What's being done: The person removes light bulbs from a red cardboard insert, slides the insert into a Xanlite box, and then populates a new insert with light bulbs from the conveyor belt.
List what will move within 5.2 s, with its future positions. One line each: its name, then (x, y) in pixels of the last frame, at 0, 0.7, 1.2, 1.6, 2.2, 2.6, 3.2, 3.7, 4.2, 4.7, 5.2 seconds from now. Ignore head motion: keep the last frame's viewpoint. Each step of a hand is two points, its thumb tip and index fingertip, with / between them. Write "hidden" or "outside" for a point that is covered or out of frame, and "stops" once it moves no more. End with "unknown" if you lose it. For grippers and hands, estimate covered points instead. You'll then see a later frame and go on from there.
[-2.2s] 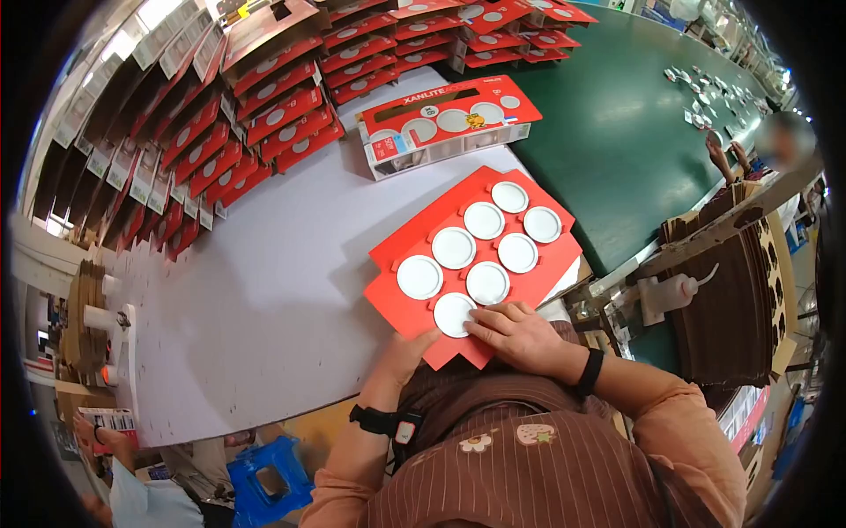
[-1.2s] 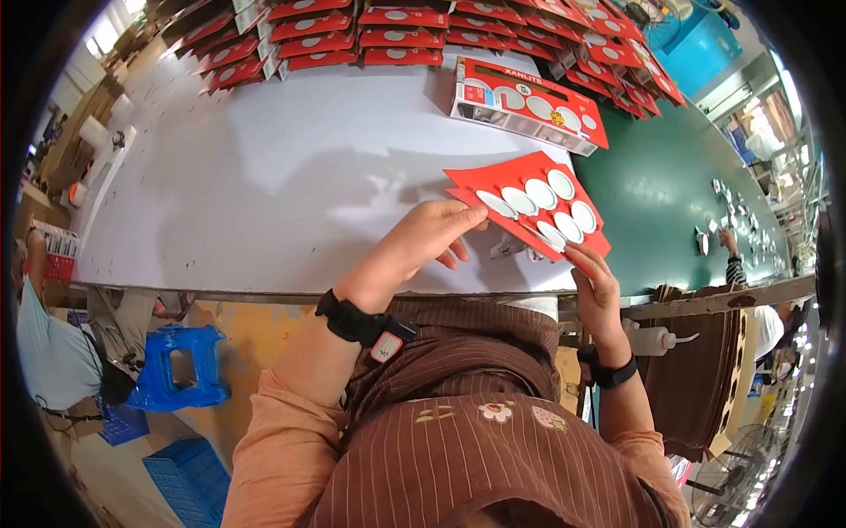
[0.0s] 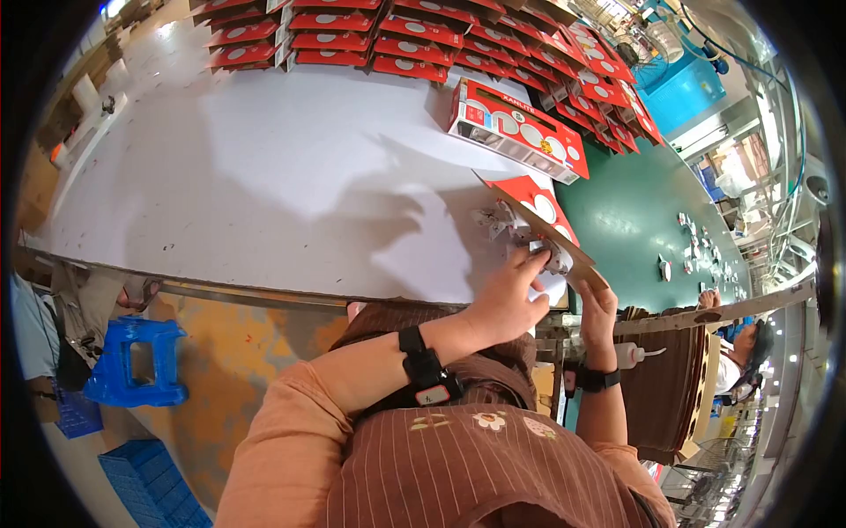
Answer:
red cardboard insert filled with eight white lights: (542, 227) (555, 226) (562, 230) (557, 230) (507, 236) (511, 237) (519, 235) (529, 247) (575, 220) (582, 222) (585, 227)
left hand: (541, 295)/(546, 253) (570, 310)/(578, 259) (574, 312)/(585, 262) (568, 310)/(582, 262) (458, 278)/(466, 264) (464, 278)/(463, 270) (462, 283)/(464, 271) (451, 286)/(453, 276) (547, 283)/(549, 250) (597, 307)/(607, 251) (594, 314)/(608, 259)
right hand: (581, 283)/(580, 264) (597, 289)/(595, 275) (597, 293)/(597, 279) (594, 295)/(592, 281) (523, 319)/(511, 289) (502, 304)/(502, 275) (486, 306)/(489, 279) (489, 332)/(508, 282) (606, 263)/(594, 250) (621, 252)/(613, 237) (624, 259)/(616, 242)

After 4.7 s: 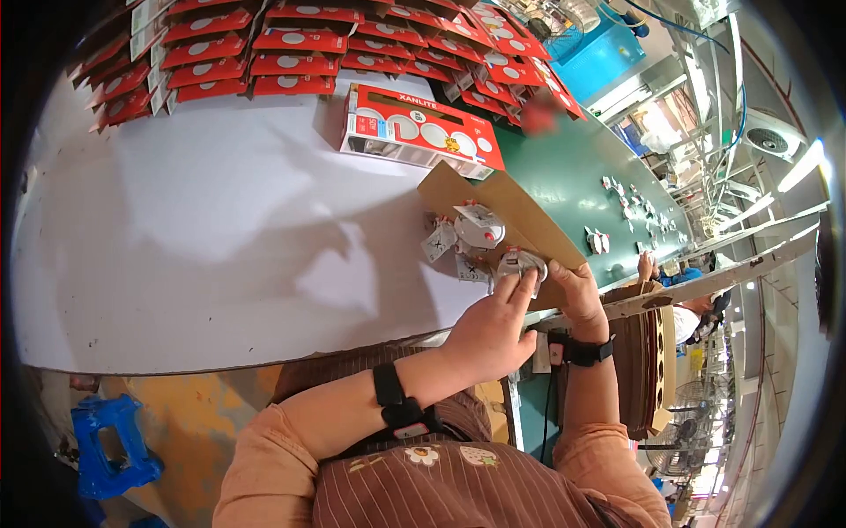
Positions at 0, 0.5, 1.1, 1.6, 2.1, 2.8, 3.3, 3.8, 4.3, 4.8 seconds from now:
red cardboard insert filled with eight white lights: (500, 238) (504, 242) (454, 270) (437, 268) (439, 240) (438, 267) (436, 277) (443, 280) (423, 293) (420, 295)
left hand: (530, 333)/(532, 270) (527, 341)/(535, 278) (359, 260)/(358, 232) (446, 216)/(432, 215) (432, 190)/(418, 188) (432, 188)/(415, 157) (423, 207)/(415, 168) (431, 210)/(414, 180) (416, 212)/(399, 191) (411, 215)/(395, 195)
right hand: (550, 262)/(539, 245) (554, 271)/(543, 250) (465, 350)/(475, 304) (480, 275)/(492, 270) (478, 219)/(474, 214) (475, 196)/(472, 196) (471, 212)/(469, 207) (473, 231)/(486, 202) (446, 270)/(449, 255) (454, 265)/(450, 265)

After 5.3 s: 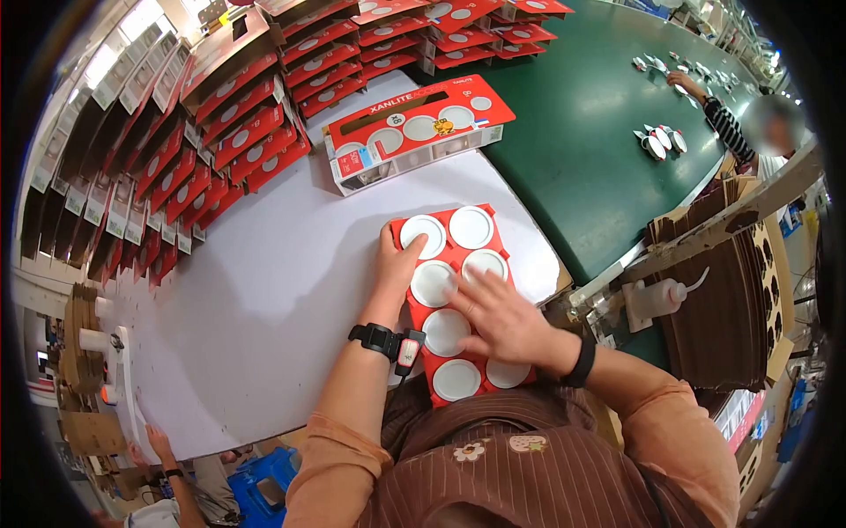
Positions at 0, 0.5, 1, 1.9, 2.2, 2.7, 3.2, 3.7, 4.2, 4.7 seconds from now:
red cardboard insert filled with eight white lights: (461, 304) (459, 303) (463, 301) (464, 294) (465, 301) (466, 304) (468, 305) (472, 305) (479, 298) (471, 308)
red Xanlite box: (416, 129) (416, 129) (416, 129) (407, 125) (475, 77) (417, 108) (441, 129) (455, 129) (450, 145) (464, 155)
left hand: (423, 237)/(402, 220) (421, 237)/(405, 223) (422, 237)/(403, 223) (422, 235)/(407, 219) (423, 240)/(409, 224) (425, 238)/(408, 223) (427, 235)/(409, 219) (434, 234)/(424, 227) (433, 256)/(424, 274) (429, 234)/(431, 209)
right hand: (462, 341)/(454, 286) (460, 368)/(447, 314) (472, 356)/(454, 318) (517, 112)/(502, 100) (584, 70)/(583, 68) (434, 135)/(439, 132) (406, 172)/(410, 171) (427, 189)/(429, 189) (433, 217)/(432, 212) (527, 214)/(531, 191)

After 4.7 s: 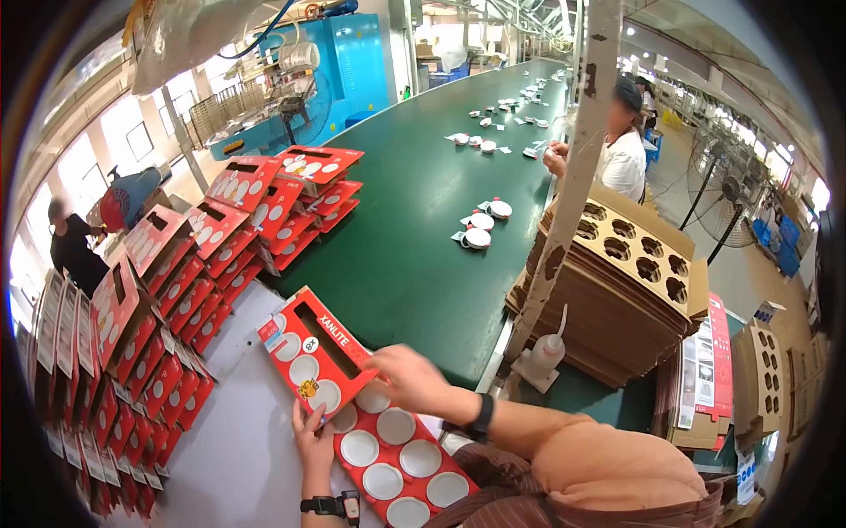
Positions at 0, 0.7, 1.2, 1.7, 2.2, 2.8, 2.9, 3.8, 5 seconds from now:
red cardboard insert filled with eight white lights: (394, 459) (389, 455) (388, 454) (397, 458) (416, 465) (410, 481) (408, 485) (406, 482) (363, 497)
red Xanlite box: (317, 354) (316, 359) (314, 359) (309, 379) (317, 408) (329, 421) (322, 417) (335, 406) (307, 415)
left hand: (329, 422)/(319, 403) (327, 425)/(325, 412) (323, 424)/(324, 413) (328, 439)/(329, 430) (350, 470)/(347, 457) (374, 493)/(351, 483) (368, 490)/(354, 479) (390, 508)/(376, 504) (336, 522)/(337, 519)
right hand: (374, 384)/(368, 366) (384, 388)/(399, 401) (384, 381)/(404, 404) (402, 429)/(403, 419) (419, 428)/(432, 429) (418, 431)/(412, 425) (408, 446)/(412, 444) (433, 473)/(446, 461) (409, 481)/(417, 477)

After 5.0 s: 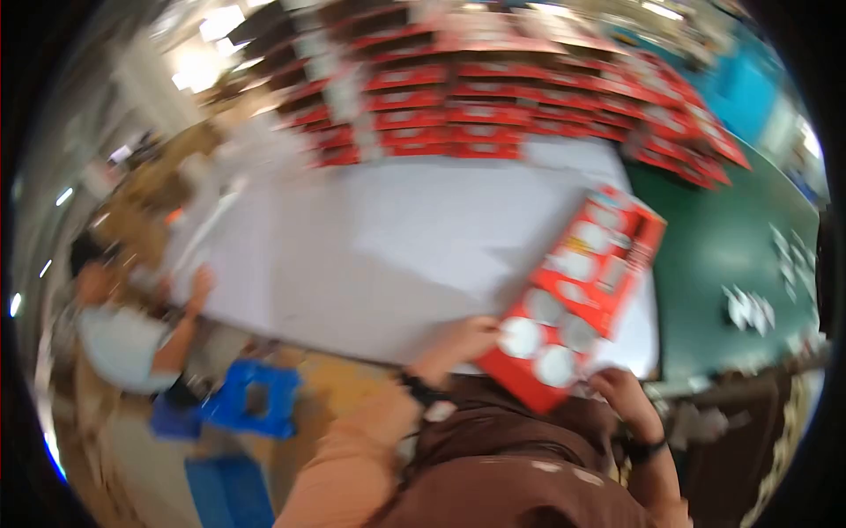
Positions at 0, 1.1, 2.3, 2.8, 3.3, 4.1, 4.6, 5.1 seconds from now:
red Xanlite box: (601, 257) (556, 297) hidden hidden hidden hidden hidden hidden
empty red cardboard insert with eight holes: hidden hidden hidden hidden hidden (688, 340) (652, 380) (648, 334)
right hand: (593, 377)/(592, 382) (619, 233)/(620, 236) unknown

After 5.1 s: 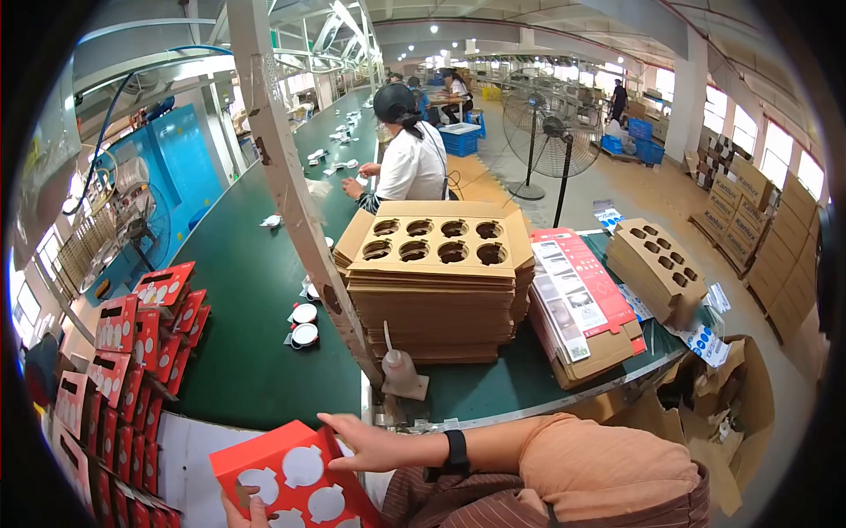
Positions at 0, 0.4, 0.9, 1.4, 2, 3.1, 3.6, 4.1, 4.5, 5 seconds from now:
empty red cardboard insert with eight holes: (293, 488) (292, 499) outside outside outside stops
round white light with red clips: (304, 334) (304, 334) (304, 334) (308, 333) (284, 447) outside outside outside outside outside
left hand: (261, 497)/(234, 477) (251, 491)/(223, 468) (270, 520)/(257, 511) (288, 524)/(274, 516) (293, 505)/(272, 496) outside/(270, 523) outside/(291, 527) outside/(285, 527) outside outside
right hand: (333, 463)/(319, 416) (315, 461)/(302, 423) (299, 413)/(299, 395) (307, 329)/(316, 326) (279, 438)/(275, 431) (318, 527)/(300, 516) (329, 527)/(310, 517) (315, 518)/(292, 509) outside (321, 520)/(312, 518)

